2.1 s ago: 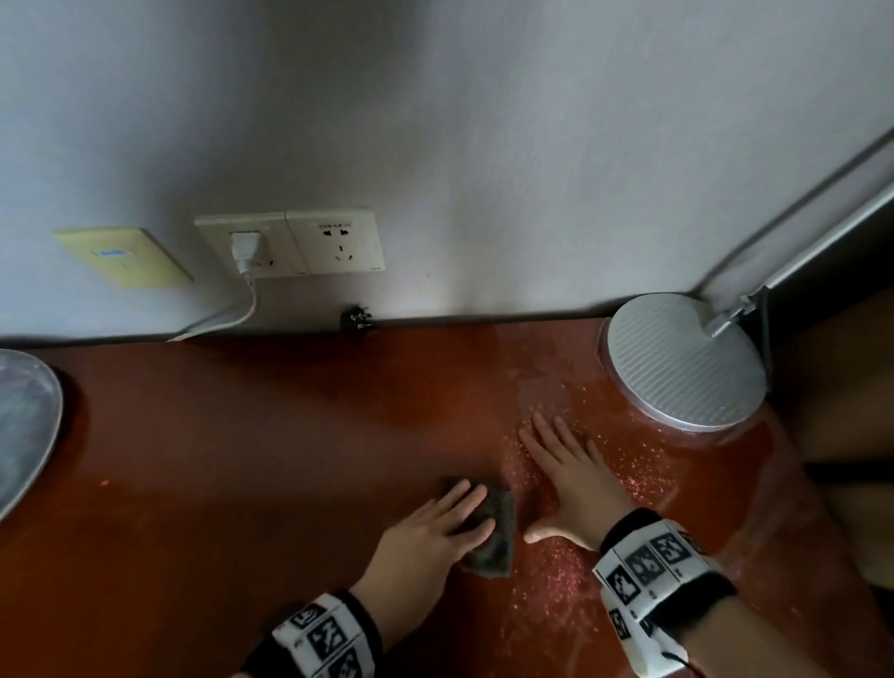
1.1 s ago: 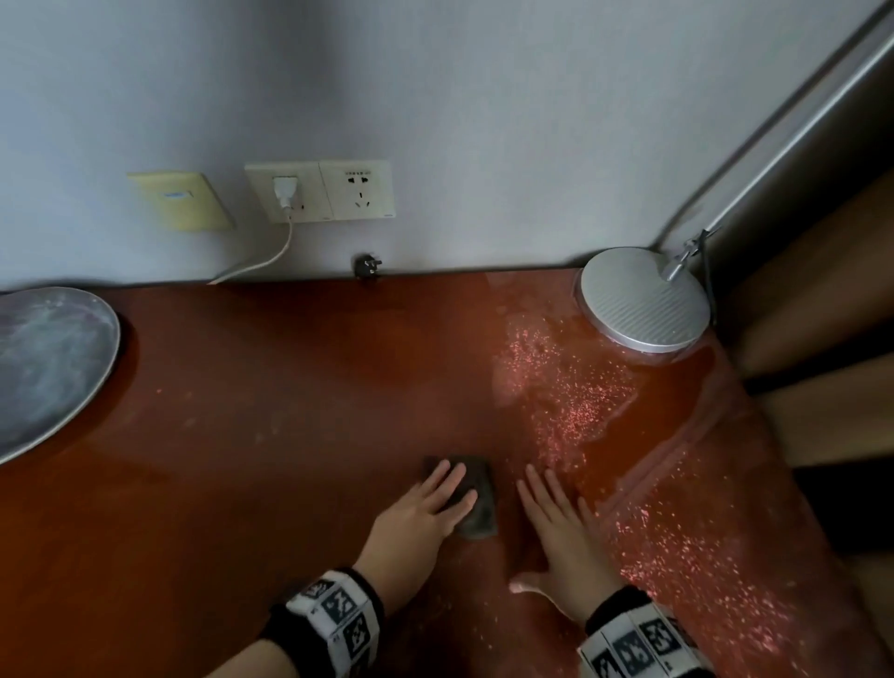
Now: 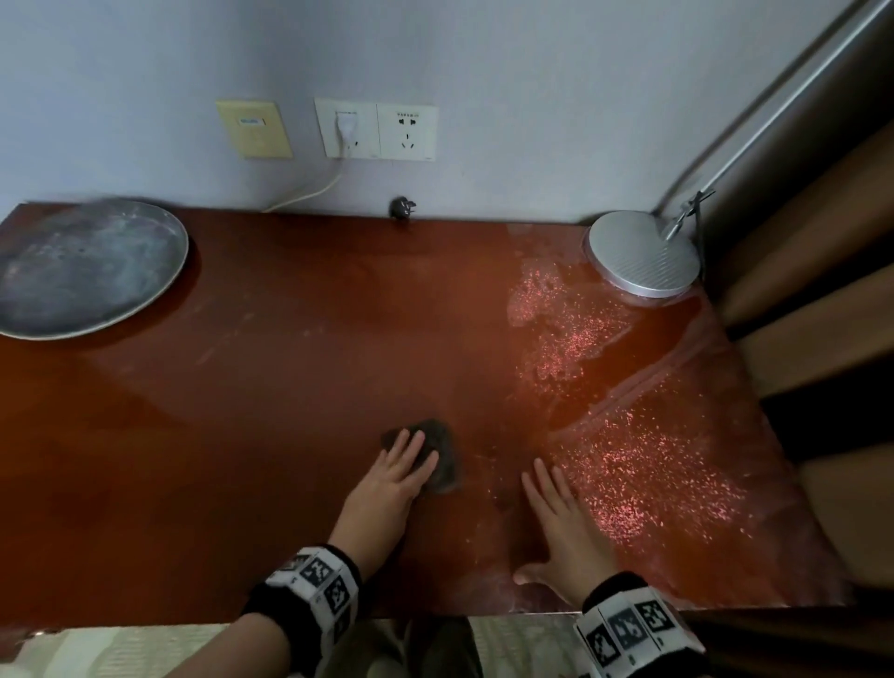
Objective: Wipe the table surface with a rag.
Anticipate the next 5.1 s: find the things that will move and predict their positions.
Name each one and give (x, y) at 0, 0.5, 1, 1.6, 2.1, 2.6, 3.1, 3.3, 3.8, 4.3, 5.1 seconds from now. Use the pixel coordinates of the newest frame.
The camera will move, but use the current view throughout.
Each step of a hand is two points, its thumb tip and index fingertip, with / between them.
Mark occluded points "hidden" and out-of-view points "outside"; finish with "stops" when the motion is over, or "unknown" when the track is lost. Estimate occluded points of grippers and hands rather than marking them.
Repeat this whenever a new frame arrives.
dark grey folded rag: (423, 454) (428, 480) (465, 573) (473, 587) (496, 586) (492, 568) (496, 536) (582, 496) (528, 467) (468, 480) (456, 492)
left hand: (403, 518)/(432, 469) (410, 538)/(434, 494) (442, 623)/(454, 573) (426, 593)/(424, 524) (430, 597)/(425, 524) (430, 601)/(425, 524) (420, 530)/(430, 454) (409, 525)/(421, 449) (415, 522)/(422, 447) (418, 525)/(423, 450) (347, 589)/(366, 476)
right hand: (507, 568)/(527, 459) (508, 572)/(526, 463) (441, 622)/(445, 548) (473, 648)/(433, 595) (521, 642)/(470, 567) (507, 631)/(465, 547) (528, 642)/(489, 557) (586, 523)/(562, 456) (528, 499)/(496, 441) (472, 523)/(441, 462) (462, 532)/(423, 470)

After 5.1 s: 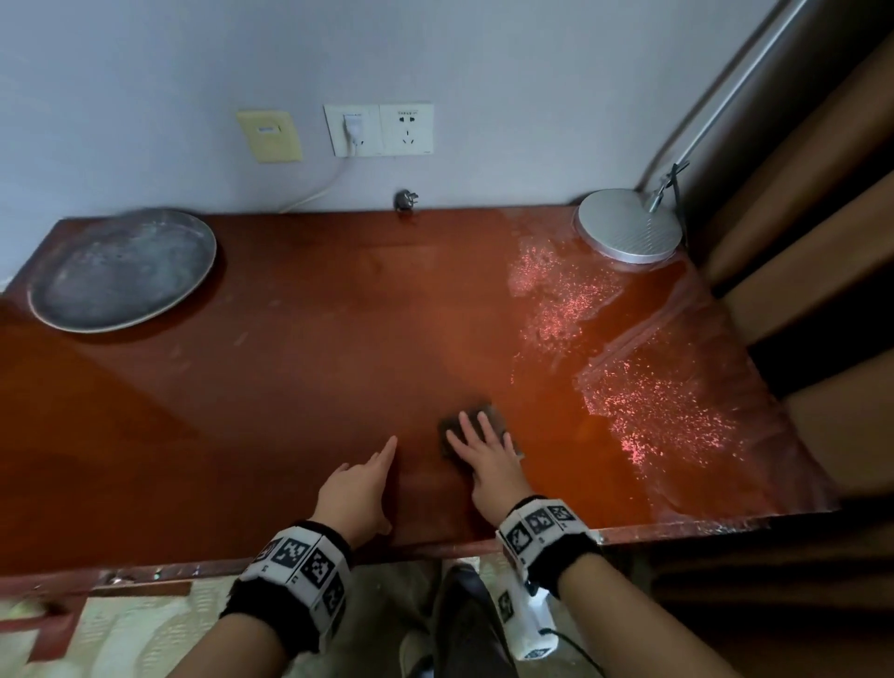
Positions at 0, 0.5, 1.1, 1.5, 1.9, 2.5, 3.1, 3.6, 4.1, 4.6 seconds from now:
dark grey folded rag: (475, 436) (481, 459) (529, 425) (556, 377) (530, 363) (550, 310) (528, 282) (515, 266) (517, 251) (513, 234)
left hand: (386, 520)/(395, 425) (370, 523)/(382, 448) (378, 470)/(390, 465) (433, 397)/(436, 386) (458, 368)/(456, 336) (459, 357)/(459, 317) (473, 290)/(472, 251) (466, 285)/(468, 249) (472, 287)/(467, 250) (489, 282)/(479, 240)
right hand: (483, 470)/(445, 420) (490, 501)/(450, 443) (553, 466)/(506, 408) (574, 404)/(535, 363) (554, 383)/(507, 362) (577, 337)/(531, 302) (537, 312)/(508, 274) (527, 295)/(498, 260) (524, 280)/(501, 243) (514, 257)/(494, 228)

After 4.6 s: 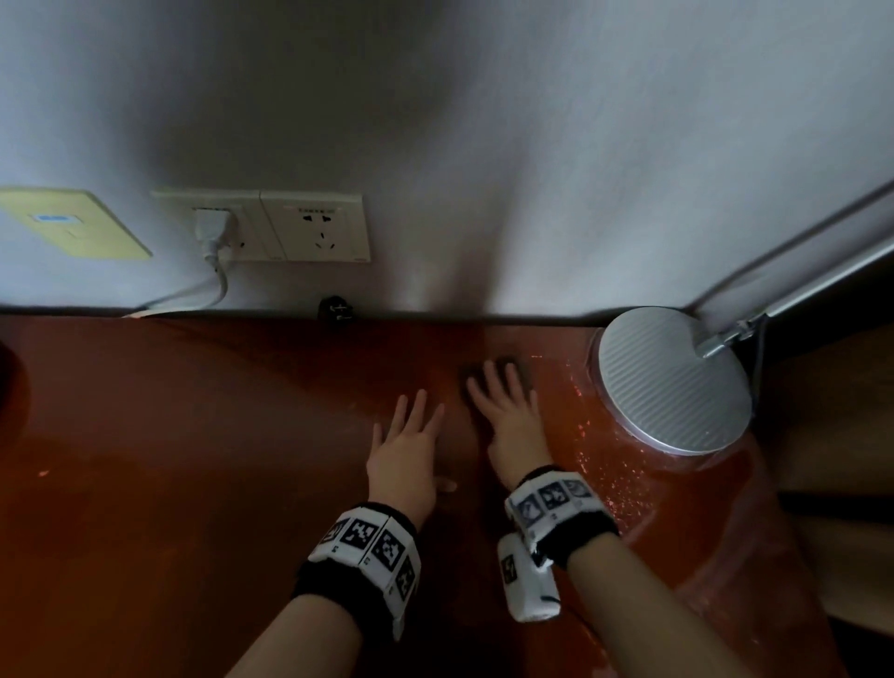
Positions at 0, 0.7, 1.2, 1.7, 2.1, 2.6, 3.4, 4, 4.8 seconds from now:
dark grey folded rag: (496, 386) (531, 336) (547, 333) (562, 333) (559, 376) (565, 348) (598, 454) (642, 481) (530, 577)
left hand: (450, 475)/(442, 393) (452, 473)/(442, 390) (453, 472)/(442, 391) (453, 470)/(442, 388) (454, 469)/(443, 387) (454, 469)/(443, 387) (433, 526)/(438, 449) (411, 595)/(430, 520) (417, 614)/(415, 569)
right hand: (494, 428)/(468, 370) (543, 376)/(509, 323) (553, 365)/(527, 318) (564, 361)/(541, 314) (548, 411)/(547, 356) (564, 381)/(548, 328) (592, 483)/(582, 424) (631, 509)/(615, 450) (565, 639)/(498, 571)

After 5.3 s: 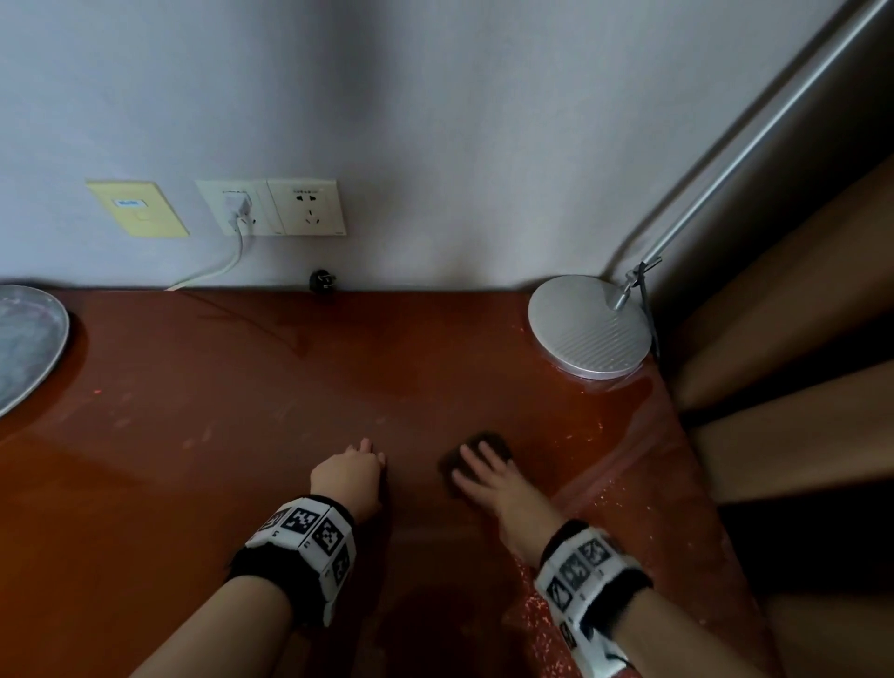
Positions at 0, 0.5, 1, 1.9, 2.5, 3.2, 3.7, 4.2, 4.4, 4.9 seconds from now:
dark grey folded rag: (475, 463) (486, 484) (502, 470) (623, 403) (602, 402) (657, 391) (655, 392) (661, 385) (661, 398) (584, 401)
left hand: (374, 495)/(379, 450) (375, 490)/(378, 450) (373, 491)/(380, 449) (515, 474)/(527, 398) (589, 425)/(622, 401) (646, 420)/(667, 399) (649, 421)/(663, 400) (652, 411)/(667, 390) (655, 430)/(669, 408) (588, 421)/(594, 401)
right hand: (507, 510)/(450, 459) (512, 539)/(460, 486) (529, 521)/(477, 464) (635, 436)/(607, 385) (627, 460)/(648, 403) (629, 478)/(680, 423) (632, 479)/(691, 421) (635, 495)/(697, 433) (639, 495)/(698, 436) (629, 518)/(660, 444)

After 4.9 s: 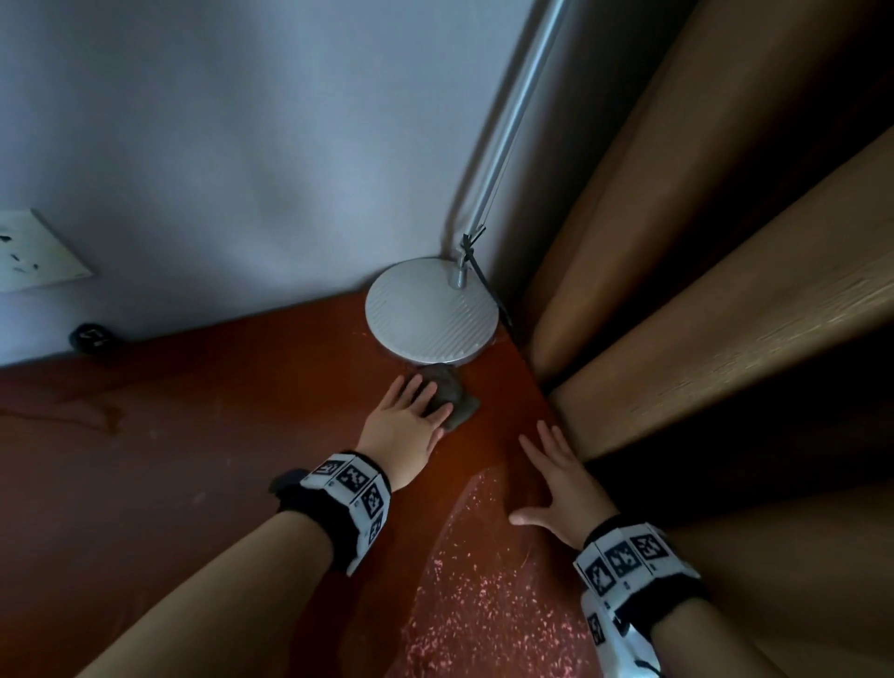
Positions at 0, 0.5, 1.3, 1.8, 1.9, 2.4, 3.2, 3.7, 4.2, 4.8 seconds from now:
dark grey folded rag: (439, 398) (421, 401) (396, 531) (395, 654) (388, 659) outside outside outside outside outside
left hand: (445, 420)/(451, 394) (425, 435)/(440, 406) (394, 582)/(412, 557) (410, 669)/(418, 591) (399, 667)/(412, 594) outside/(389, 624) outside outside outside outside
right hand: (504, 510)/(522, 420) (507, 510)/(520, 424) (502, 577)/(499, 478) outside/(501, 576) outside/(501, 574) outside/(502, 574) outside/(504, 580) outside outside outside

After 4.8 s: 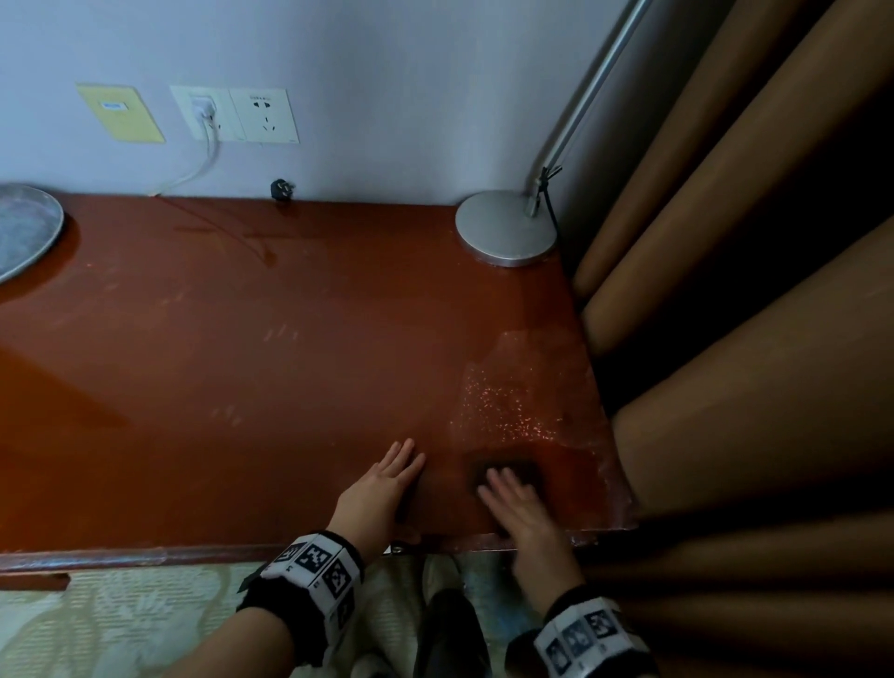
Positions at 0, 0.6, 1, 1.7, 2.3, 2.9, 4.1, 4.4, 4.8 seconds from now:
dark grey folded rag: (508, 489) (625, 479) (598, 476) (574, 403) (517, 412) (466, 448) (508, 339) (520, 333) (521, 372)
left hand: (421, 517)/(430, 435) (423, 524)/(425, 439) (422, 519)/(425, 436) (422, 461)/(425, 393) (418, 442)/(423, 375) (407, 432)/(423, 377) (426, 415)/(440, 359) (408, 401)/(440, 356) (409, 399)/(441, 354)
right hand: (532, 540)/(480, 481) (630, 527)/(604, 451) (599, 520)/(580, 450) (589, 439)/(554, 381) (528, 454)/(500, 391) (472, 491)/(431, 444) (514, 369)/(481, 322) (540, 364)/(500, 321) (534, 407)/(491, 359)

